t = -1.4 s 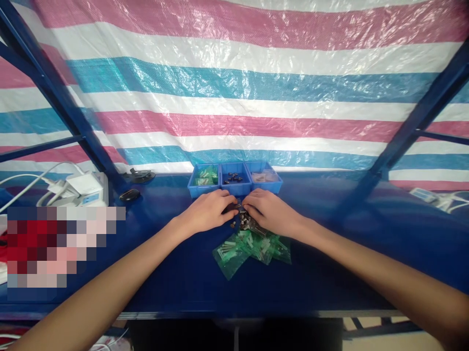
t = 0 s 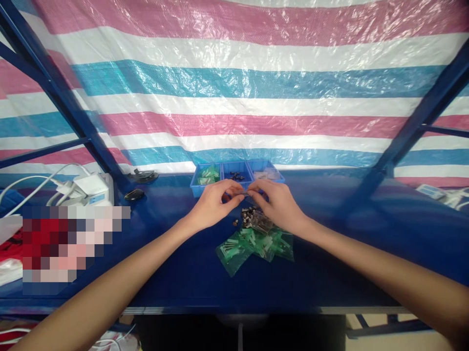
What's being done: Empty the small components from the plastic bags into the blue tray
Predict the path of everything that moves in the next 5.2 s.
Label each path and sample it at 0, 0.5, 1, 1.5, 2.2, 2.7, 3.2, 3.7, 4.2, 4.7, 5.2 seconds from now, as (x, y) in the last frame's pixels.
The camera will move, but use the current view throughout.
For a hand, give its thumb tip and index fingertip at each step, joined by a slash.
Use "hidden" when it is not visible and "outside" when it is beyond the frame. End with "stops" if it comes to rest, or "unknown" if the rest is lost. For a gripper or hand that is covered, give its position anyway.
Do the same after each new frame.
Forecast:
small clear plastic bag: (245, 196) (243, 197) (246, 188) (243, 192) (253, 190) (246, 185) (243, 184) (242, 187) (242, 191) (243, 186) (244, 195)
left hand: (242, 195)/(244, 193) (241, 192)/(241, 198) (240, 199)/(244, 192) (238, 194)/(240, 193) (235, 192)/(240, 190) (231, 193)/(230, 189) (235, 197)/(238, 191) (235, 193)/(238, 188) (236, 192)/(238, 192) (241, 197)/(242, 194) (240, 195)/(239, 197)
right hand: (251, 192)/(249, 196) (246, 194)/(246, 196) (248, 191)/(249, 182) (248, 197)/(241, 193) (258, 181)/(254, 175) (251, 185)/(249, 184) (254, 190)/(250, 181) (250, 188)/(250, 184) (248, 189)/(247, 193) (246, 190)/(251, 199) (249, 194)/(246, 198)

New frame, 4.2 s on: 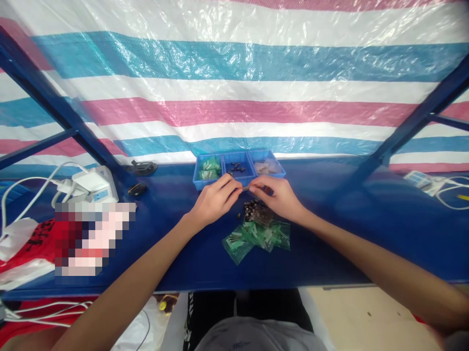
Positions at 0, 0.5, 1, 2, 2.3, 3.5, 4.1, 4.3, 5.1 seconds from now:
small clear plastic bag: (245, 189) (246, 184) (247, 194) (248, 188) (270, 158) hidden hidden hidden hidden
left hand: (239, 191)/(242, 190) (244, 196)/(245, 192) (244, 194)/(243, 194) (242, 195)/(245, 183) (237, 193)/(241, 183) (244, 205)/(248, 201) (243, 204)/(244, 204) (243, 205)/(242, 204) (245, 197)/(243, 200)
right hand: (252, 188)/(250, 191) (250, 189)/(254, 197) (253, 194)/(249, 196) (257, 185)/(255, 187) (276, 161)/(274, 164) (255, 197)/(250, 200) (250, 202)/(248, 205) (247, 204)/(247, 206) (247, 200)/(244, 199)

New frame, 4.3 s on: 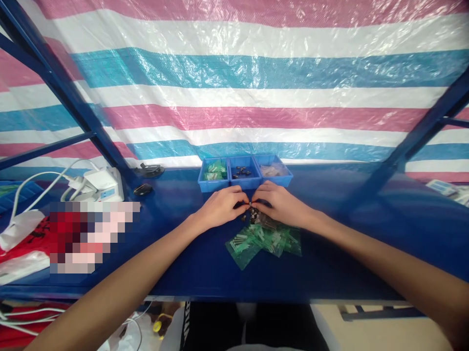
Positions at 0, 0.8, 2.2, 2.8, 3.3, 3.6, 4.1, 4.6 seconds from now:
small dark component: (251, 204) (249, 196) (251, 195) (251, 192) stops
left hand: (248, 205)/(248, 205) (251, 197)/(249, 200) (253, 199)/(248, 194) (252, 192)/(249, 197) (251, 189)/(248, 202) (252, 190)/(247, 204) (252, 196)/(252, 194) (252, 192)/(248, 201)
right hand: (253, 204)/(253, 206) (253, 200)/(249, 199) (253, 194)/(253, 201) (255, 195)/(253, 193) (253, 194)/(250, 193) (254, 195)/(252, 194) (253, 193)/(259, 197) (257, 192)/(251, 188)

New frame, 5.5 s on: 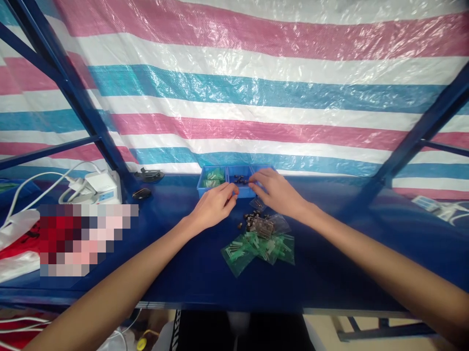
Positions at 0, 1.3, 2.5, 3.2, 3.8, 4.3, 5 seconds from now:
small clear plastic bag: hidden hidden (251, 205) (250, 197) (251, 200) (248, 194) (251, 198)
left hand: (235, 197)/(238, 197) (239, 209)/(243, 207) (245, 203)/(247, 197) (244, 203)/(248, 199) (248, 210)/(250, 195) (244, 204)/(247, 187) (247, 202)/(244, 202)
right hand: (251, 185)/(248, 187) (263, 207)/(259, 207) (254, 201)/(252, 204) (257, 200)/(253, 193) (256, 199)/(256, 206) (257, 197)/(253, 199) (256, 198)/(256, 204)

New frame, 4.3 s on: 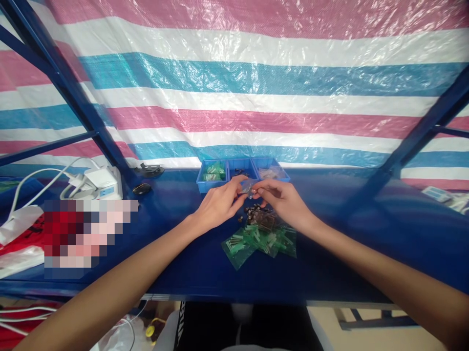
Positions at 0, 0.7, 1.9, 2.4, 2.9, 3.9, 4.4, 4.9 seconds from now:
left hand: (244, 197)/(247, 179) (247, 194)/(244, 194) (237, 193)/(241, 189) (246, 205)/(248, 201) (245, 222)/(251, 207) (243, 205)/(246, 204) (245, 201)/(247, 198) (242, 197)/(249, 189)
right hand: (257, 189)/(253, 191) (256, 190)/(257, 196) (268, 174)/(269, 180) (269, 209)/(263, 209) (265, 205)/(259, 207) (268, 189)/(261, 189) (264, 198)/(257, 199) (249, 192)/(249, 200)

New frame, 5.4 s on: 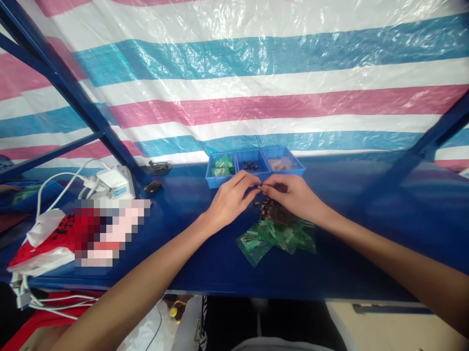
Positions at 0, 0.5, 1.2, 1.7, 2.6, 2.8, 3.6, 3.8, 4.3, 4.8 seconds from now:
small dark component: (261, 187) (262, 187) (262, 186) (264, 186) (263, 171) hidden hidden hidden hidden hidden
left hand: (258, 190)/(262, 186) (260, 190)/(262, 188) (257, 185)/(265, 186) (262, 190)/(265, 186) (255, 182)/(255, 180) (254, 192)/(255, 191) (257, 198)/(258, 194) (261, 197)/(259, 193) (258, 192)/(258, 189) (259, 189)/(258, 195)
right hand: (262, 187)/(263, 194) (265, 187)/(263, 190) (267, 191)/(266, 195) (268, 187)/(266, 188) (267, 173)/(265, 176) (267, 161)/(261, 158) (263, 194)/(259, 198) (263, 195)/(259, 197) (261, 192)/(261, 196) (264, 190)/(260, 191)

